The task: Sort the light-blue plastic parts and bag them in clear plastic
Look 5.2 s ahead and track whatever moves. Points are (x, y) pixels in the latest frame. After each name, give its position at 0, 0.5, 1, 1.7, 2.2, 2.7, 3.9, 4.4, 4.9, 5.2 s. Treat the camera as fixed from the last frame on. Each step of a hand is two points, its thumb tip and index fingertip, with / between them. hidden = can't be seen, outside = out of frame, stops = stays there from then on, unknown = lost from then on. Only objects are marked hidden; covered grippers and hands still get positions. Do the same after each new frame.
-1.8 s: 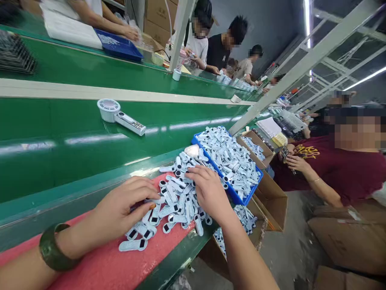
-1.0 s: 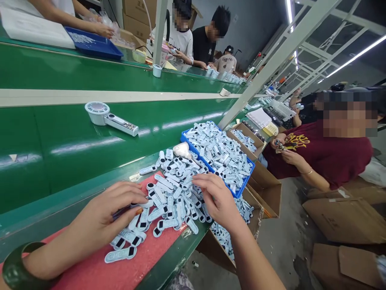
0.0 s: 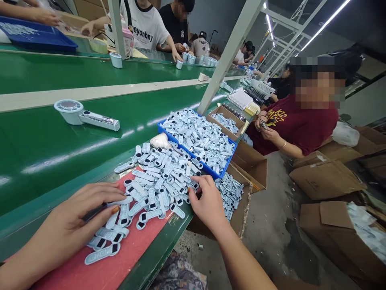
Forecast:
light-blue plastic part: (177, 211) (177, 211) (177, 211) (177, 213) (178, 197) hidden hidden hidden hidden hidden
right hand: (192, 188)/(190, 178) (193, 188)/(191, 177) (193, 183)/(189, 168) (182, 214)/(186, 194) (183, 197)/(183, 187) (185, 191)/(174, 188) (245, 106)/(247, 100) (188, 202)/(186, 191) (186, 192)/(183, 184) (181, 177)/(179, 170)

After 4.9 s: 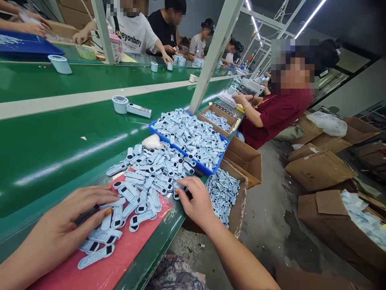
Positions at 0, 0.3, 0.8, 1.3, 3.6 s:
right hand: (179, 190)/(176, 183) (174, 176)/(171, 169) (177, 181)/(173, 174) (191, 183)/(185, 176) (307, 206)/(298, 207)

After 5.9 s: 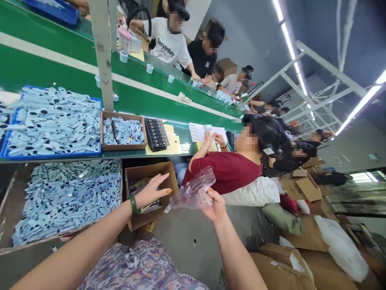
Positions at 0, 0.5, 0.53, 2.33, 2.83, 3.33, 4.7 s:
clear plastic bag: (193, 191) (179, 193) (179, 191) (163, 184) (148, 196) (151, 186) (184, 176)
left hand: (171, 191)/(170, 175) (175, 181)/(175, 180) (174, 180)/(173, 179) (125, 268)/(127, 266) unknown
right hand: (208, 193)/(206, 195) (231, 178)/(230, 175) (232, 178)/(231, 173) (165, 193)/(163, 193) (143, 194)/(144, 192) (158, 189)/(158, 188) (240, 149)/(234, 148)

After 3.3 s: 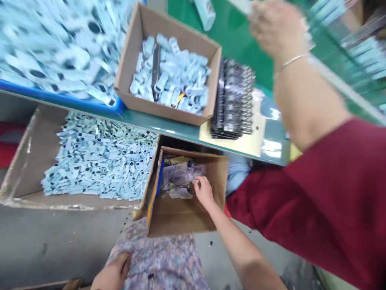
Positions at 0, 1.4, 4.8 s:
clear plastic bag: (186, 174) hidden outside

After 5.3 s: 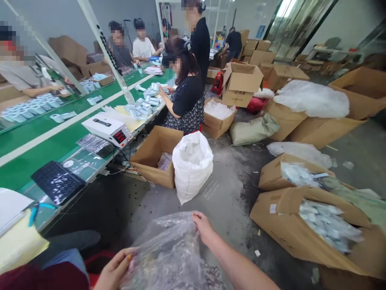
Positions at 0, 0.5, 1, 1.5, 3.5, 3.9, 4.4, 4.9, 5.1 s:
clear plastic bag: (166, 254) (150, 260) outside outside hidden hidden hidden hidden hidden
right hand: (190, 213)/(190, 217) (182, 218)/(182, 219) outside outside unknown

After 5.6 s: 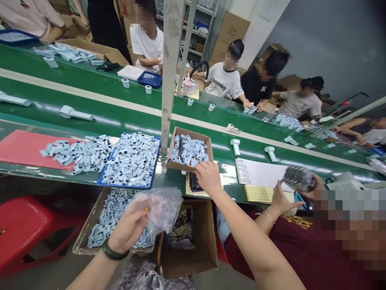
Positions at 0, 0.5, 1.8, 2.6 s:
clear plastic bag: (160, 209) (172, 180) hidden hidden
small cardboard box of light-blue parts: (190, 151) (212, 156) (168, 170) (172, 166)
left hand: (150, 209)/(148, 200) (168, 192)/(160, 180) (160, 182)/(159, 181) (166, 186)/(167, 185)
right hand: (195, 170)/(195, 170) (215, 176)/(214, 176) (173, 188)/(171, 188) (176, 181)/(174, 182)

